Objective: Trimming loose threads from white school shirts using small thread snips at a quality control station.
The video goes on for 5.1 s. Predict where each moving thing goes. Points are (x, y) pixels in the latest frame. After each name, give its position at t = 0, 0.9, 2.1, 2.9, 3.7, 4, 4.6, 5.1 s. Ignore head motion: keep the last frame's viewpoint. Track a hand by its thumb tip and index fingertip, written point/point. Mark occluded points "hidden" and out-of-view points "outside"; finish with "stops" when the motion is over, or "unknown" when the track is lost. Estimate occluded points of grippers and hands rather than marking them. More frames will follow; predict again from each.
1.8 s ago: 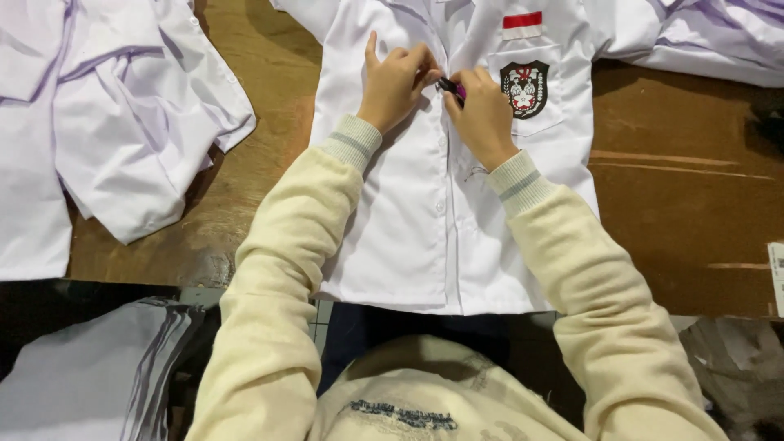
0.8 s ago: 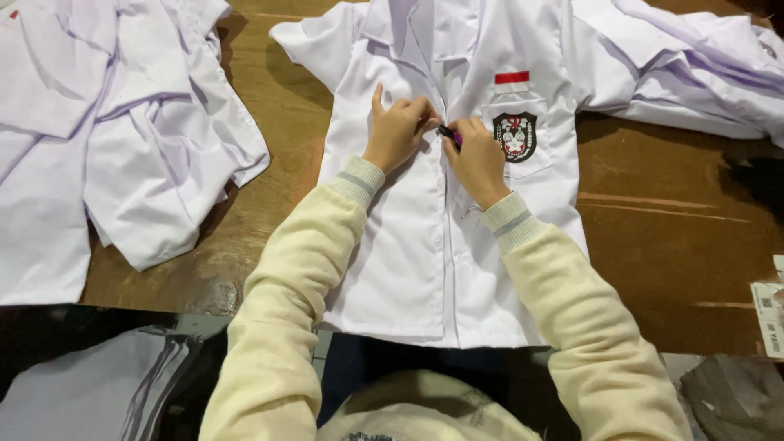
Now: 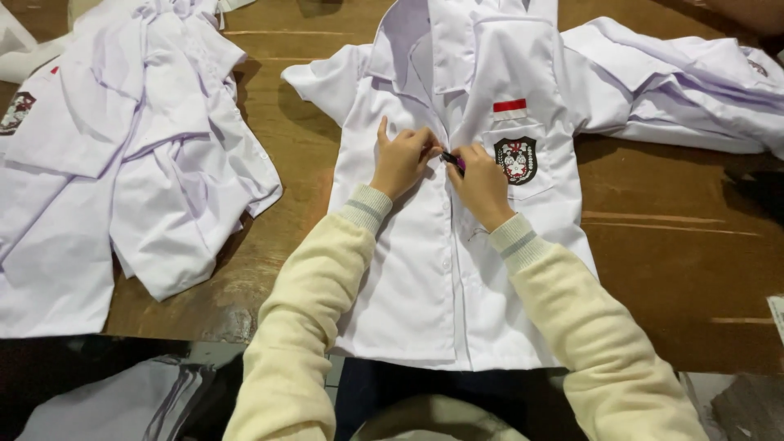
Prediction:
black and magenta thread snips: (454, 160) (454, 163) (456, 160) (454, 160) (454, 157) (457, 160) (463, 156) (466, 143)
right hand: (449, 167)/(452, 158) (448, 168)/(451, 159) (449, 164)/(452, 156) (448, 166)/(453, 154) (447, 161)/(451, 153) (448, 162)/(451, 154) (451, 166)/(456, 151) (459, 148)/(460, 139)

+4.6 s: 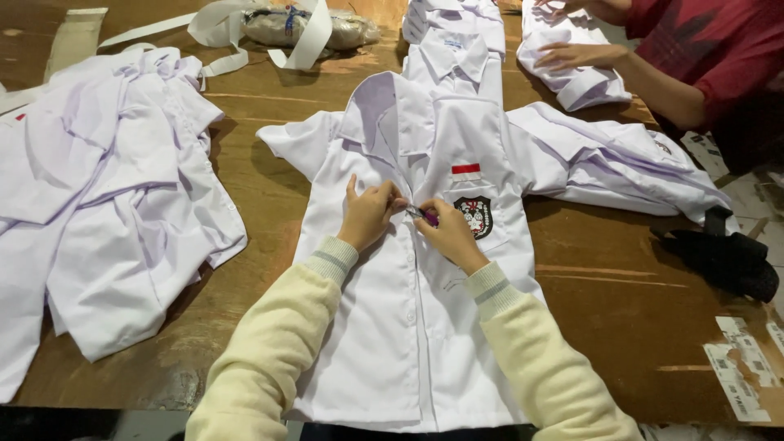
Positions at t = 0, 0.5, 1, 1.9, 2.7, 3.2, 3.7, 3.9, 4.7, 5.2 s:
black and magenta thread snips: (426, 214) (429, 203) (431, 207) (432, 199) (432, 201) stops
left hand: (408, 201)/(395, 200) (407, 201)/(395, 199) (408, 202)/(396, 200) (406, 200)/(398, 196) (194, 350)/(213, 355) (178, 381)/(139, 373) (342, 264)/(338, 236) (372, 220)/(368, 211) (386, 193)/(388, 179) (389, 195)/(389, 179)
right hand: (415, 223)/(420, 210) (422, 207)/(424, 199) (422, 211)/(425, 201) (428, 202)/(429, 197) (428, 203)/(428, 203) (427, 203)/(427, 203) (428, 202)/(429, 199) (421, 208)/(427, 204) (419, 218)/(425, 212) (418, 217)/(425, 213)

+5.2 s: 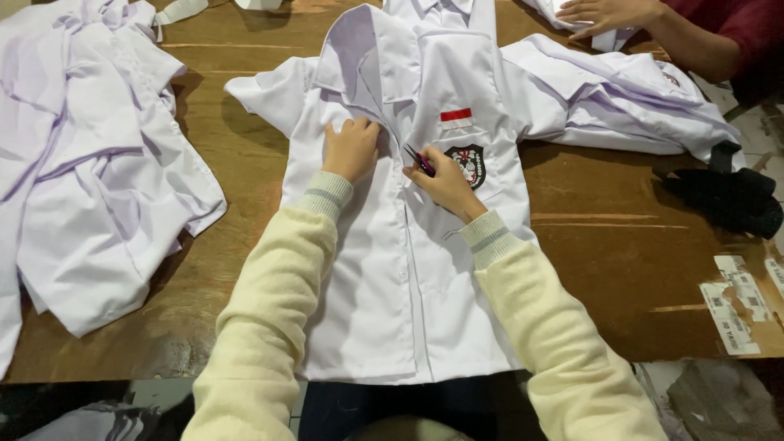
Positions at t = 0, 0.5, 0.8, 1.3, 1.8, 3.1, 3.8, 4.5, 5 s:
black and magenta thread snips: (421, 162) (391, 240) (389, 253) (387, 338) (385, 379) (389, 395) (393, 402) (392, 408) (392, 410)
right hand: (406, 175)/(413, 169) (386, 263)/(400, 241) (393, 267)/(394, 252) (392, 358)/(398, 335) (400, 379)/(396, 368) (407, 371)/(400, 378) (402, 380)/(394, 385) (400, 402)/(392, 391) (400, 391)/(392, 391)

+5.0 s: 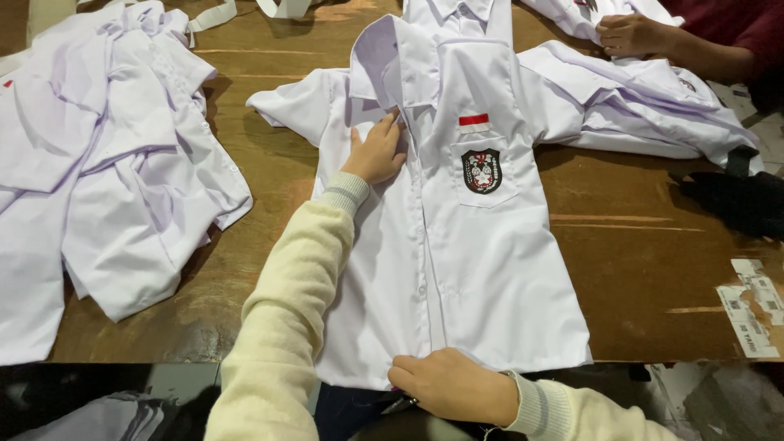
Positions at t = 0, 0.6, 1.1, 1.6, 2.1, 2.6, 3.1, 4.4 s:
black and magenta thread snips: (409, 401) (413, 408) (431, 386) (440, 407) (428, 388) (425, 388) (440, 411) (415, 421)
white short-sleeved school shirt with flag and badge: (424, 203) (424, 205) (424, 203) (421, 203) (422, 202) (422, 204) (423, 211) (425, 242)
left hand: (402, 155)/(401, 125) (404, 150)/(403, 129) (384, 137)/(391, 132) (359, 130)/(370, 127) (367, 134)/(372, 133) (365, 134)/(371, 132) (370, 139)/(379, 118) (435, 125)/(427, 131)
right hand: (417, 382)/(409, 382) (424, 390)/(414, 391) (422, 397)/(430, 380) (428, 385)/(447, 400) (429, 360)/(436, 377) (430, 351)/(436, 374) (431, 378)/(454, 394) (414, 407)/(424, 410)

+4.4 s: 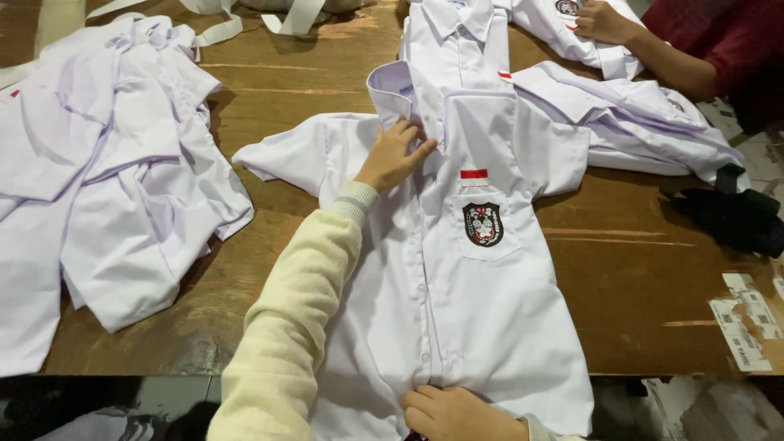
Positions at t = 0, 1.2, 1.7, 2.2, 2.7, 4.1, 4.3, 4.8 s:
black and magenta thread snips: (415, 436) (572, 319) (552, 273) (442, 173) (444, 170) (451, 169) (444, 177) (433, 182)
left hand: (436, 140)/(426, 145) (388, 93)/(392, 113) (415, 157)/(409, 146) (418, 184)/(411, 176) (418, 181)/(412, 178) (413, 169)/(410, 169) stops
right hand: (414, 421)/(424, 425) (550, 323)/(580, 323) (525, 280)/(553, 274) (428, 185)/(430, 171) (429, 177)/(431, 161) (440, 166)/(447, 153) (431, 177)/(436, 163) (426, 192)/(425, 176)

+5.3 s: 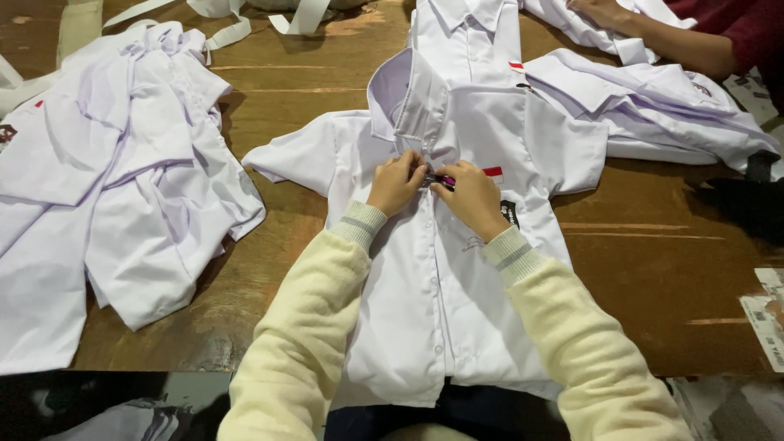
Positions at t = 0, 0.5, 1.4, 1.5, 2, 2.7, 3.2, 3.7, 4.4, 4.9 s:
black and magenta thread snips: (443, 180) (445, 182) (471, 166) (471, 166) (468, 160) (468, 159) (489, 150) (480, 163) (440, 189) (447, 186)
left hand: (425, 168)/(421, 167) (425, 167)/(421, 168) (408, 191)/(396, 191) (390, 235)/(375, 235) (215, 417)/(209, 433) (206, 386)/(209, 381) (338, 214)/(353, 192) (409, 123)/(400, 111) (368, 153)/(376, 138) (398, 123)/(393, 129)
right hand: (435, 188)/(435, 178) (435, 188)/(434, 180) (456, 164)/(456, 161) (456, 164)/(456, 161) (465, 156)/(461, 157) (464, 156)/(460, 156) (489, 144)/(475, 149) (464, 161)/(470, 167) (427, 197)/(438, 187) (433, 200)/(442, 189)

